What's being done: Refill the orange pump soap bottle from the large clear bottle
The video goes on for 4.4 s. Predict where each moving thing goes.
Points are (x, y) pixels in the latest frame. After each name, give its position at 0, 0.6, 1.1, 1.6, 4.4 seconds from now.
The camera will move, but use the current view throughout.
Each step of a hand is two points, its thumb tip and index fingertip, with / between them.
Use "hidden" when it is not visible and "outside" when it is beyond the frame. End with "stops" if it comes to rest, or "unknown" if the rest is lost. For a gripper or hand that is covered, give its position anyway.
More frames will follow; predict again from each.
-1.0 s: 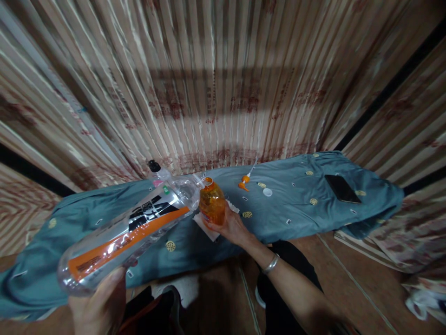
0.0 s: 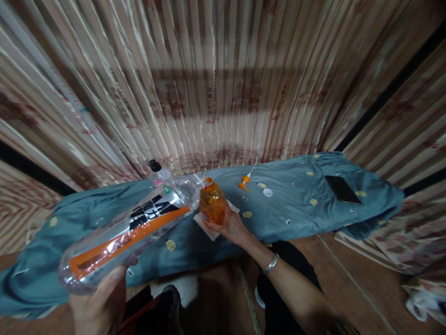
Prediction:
left hand: (127, 255)/(107, 235) (130, 255)/(110, 235) (131, 254)/(114, 237) (133, 254)/(118, 243) (133, 254)/(118, 246)

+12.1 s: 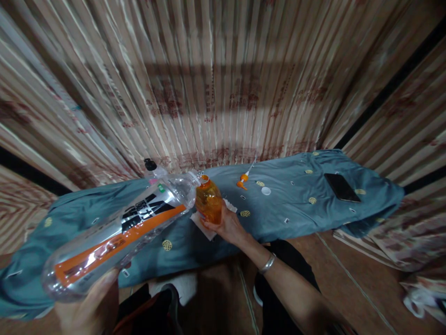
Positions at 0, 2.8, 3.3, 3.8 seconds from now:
left hand: (118, 259)/(103, 247) (128, 258)/(106, 262) (131, 257)/(105, 255) (130, 256)/(106, 252)

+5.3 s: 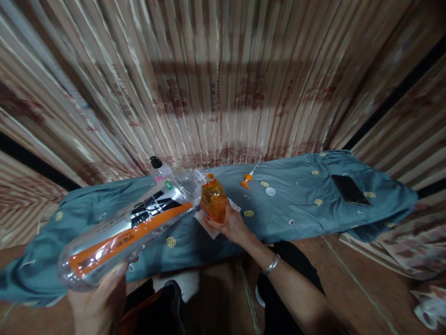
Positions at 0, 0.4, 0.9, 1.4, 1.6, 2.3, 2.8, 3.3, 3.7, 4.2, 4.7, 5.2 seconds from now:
large clear bottle with silver and orange label: (131, 230) (136, 228) (142, 226) (142, 230) (142, 230) (142, 230) (137, 232) (139, 232) (144, 230) stops
left hand: (134, 247)/(117, 231) (132, 253)/(117, 240) (132, 253)/(116, 233) (129, 255)/(115, 234) (129, 256)/(115, 234) (132, 256)/(123, 244) (123, 258)/(114, 249) (131, 259)/(121, 248) (140, 256)/(121, 247) (139, 257)/(123, 250) (136, 260)/(113, 243) (135, 257)/(122, 249)

